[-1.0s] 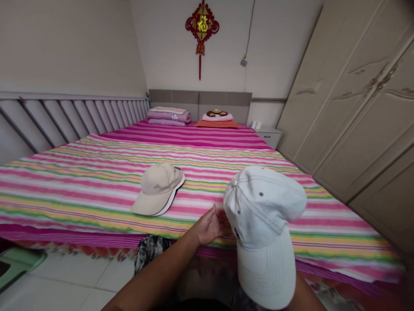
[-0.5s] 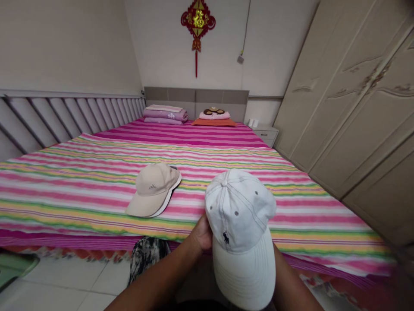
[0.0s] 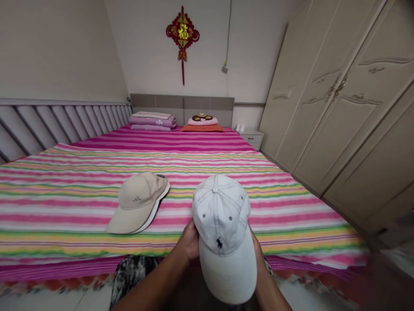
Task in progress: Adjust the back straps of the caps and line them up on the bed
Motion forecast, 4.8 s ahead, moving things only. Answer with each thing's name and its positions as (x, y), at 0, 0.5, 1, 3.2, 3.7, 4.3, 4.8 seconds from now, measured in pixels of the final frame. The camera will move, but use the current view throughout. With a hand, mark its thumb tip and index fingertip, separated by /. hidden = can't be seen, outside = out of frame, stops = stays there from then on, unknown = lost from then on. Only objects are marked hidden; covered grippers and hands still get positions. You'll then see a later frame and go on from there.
pale blue cap with polo logo: (223, 232) (231, 227) (259, 189) (249, 200) stops
beige cap: (137, 200) (137, 200) (137, 200) (137, 200) (136, 198) (151, 184) (194, 244)
left hand: (205, 214)/(221, 216) (209, 212)/(221, 212) (207, 223)/(212, 225) (111, 236)/(112, 239) (114, 225)/(112, 227) (148, 231)/(147, 216) (156, 236)/(173, 237)

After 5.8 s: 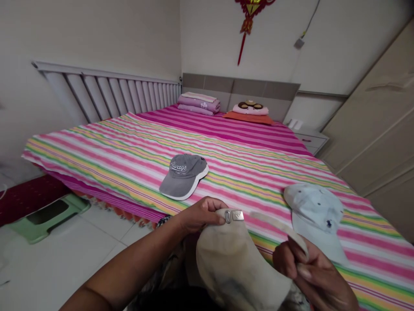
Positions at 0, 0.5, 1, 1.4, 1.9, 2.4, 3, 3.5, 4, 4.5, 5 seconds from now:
beige cap: (236, 263) (224, 265) (225, 268) (222, 271) (231, 272) (228, 273) (230, 273) (230, 274) (229, 269) stops
left hand: (225, 223)/(230, 217) (229, 221)/(230, 220) (237, 225)/(235, 230) (229, 227)/(232, 228) (232, 225)/(232, 226) (232, 227)/(231, 226) (238, 225)/(232, 225) (241, 225)/(234, 226) (241, 231)/(239, 224) (242, 235)/(237, 222) (245, 240)/(240, 225)
right hand: (305, 266)/(300, 264) (292, 226)/(280, 239) (254, 239)/(261, 254) (251, 243)/(243, 251) (247, 231)/(251, 248) (243, 230)/(254, 251) (245, 235)/(250, 241) (245, 230)/(252, 241) (245, 227)/(251, 235) (247, 226)/(247, 231) (248, 230)/(258, 226)

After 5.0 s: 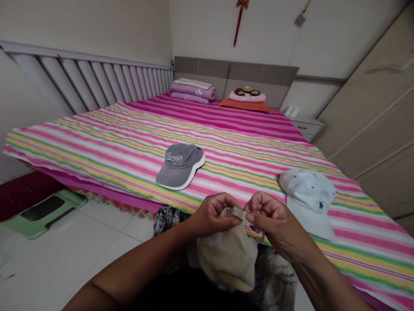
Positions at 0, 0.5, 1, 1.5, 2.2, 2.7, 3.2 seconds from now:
left hand: (242, 224)/(237, 210) (242, 224)/(236, 210) (242, 226)/(237, 213) (239, 225)/(235, 212) (229, 210)/(240, 213) (241, 214)/(241, 212) (244, 219)/(238, 222)
right hand: (245, 215)/(254, 211) (245, 216)/(251, 212) (246, 215)/(249, 225) (246, 215)/(250, 226) (244, 219)/(251, 227) (257, 207)/(252, 231) (245, 219)/(248, 225)

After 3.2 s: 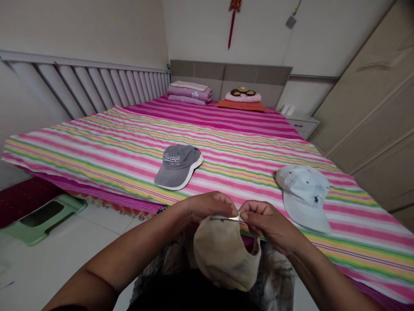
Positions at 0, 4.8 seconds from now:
beige cap: (226, 252) (236, 218)
left hand: (239, 213)/(234, 217) (212, 210)/(214, 201)
right hand: (240, 213)/(243, 219) (256, 221)/(246, 218)

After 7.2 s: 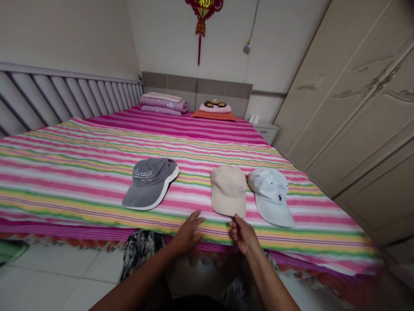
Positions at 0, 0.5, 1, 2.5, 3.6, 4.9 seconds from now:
pale blue cap with polo logo: (271, 194) (271, 194) (271, 194) (271, 194) (272, 192) (279, 194)
gray cap with white lettering: (149, 181) (149, 181) (149, 181) (143, 183) (140, 180) (143, 177)
left hand: (201, 234)/(205, 218) (199, 232)/(202, 220) (168, 214)/(168, 211) (120, 205)/(117, 212) (125, 205)/(121, 202) (134, 202)/(129, 201)
right hand: (235, 211)/(237, 221) (231, 220)/(231, 228) (198, 233)/(201, 243) (190, 232)/(194, 240) (283, 213)/(280, 214) (250, 218)/(249, 222)

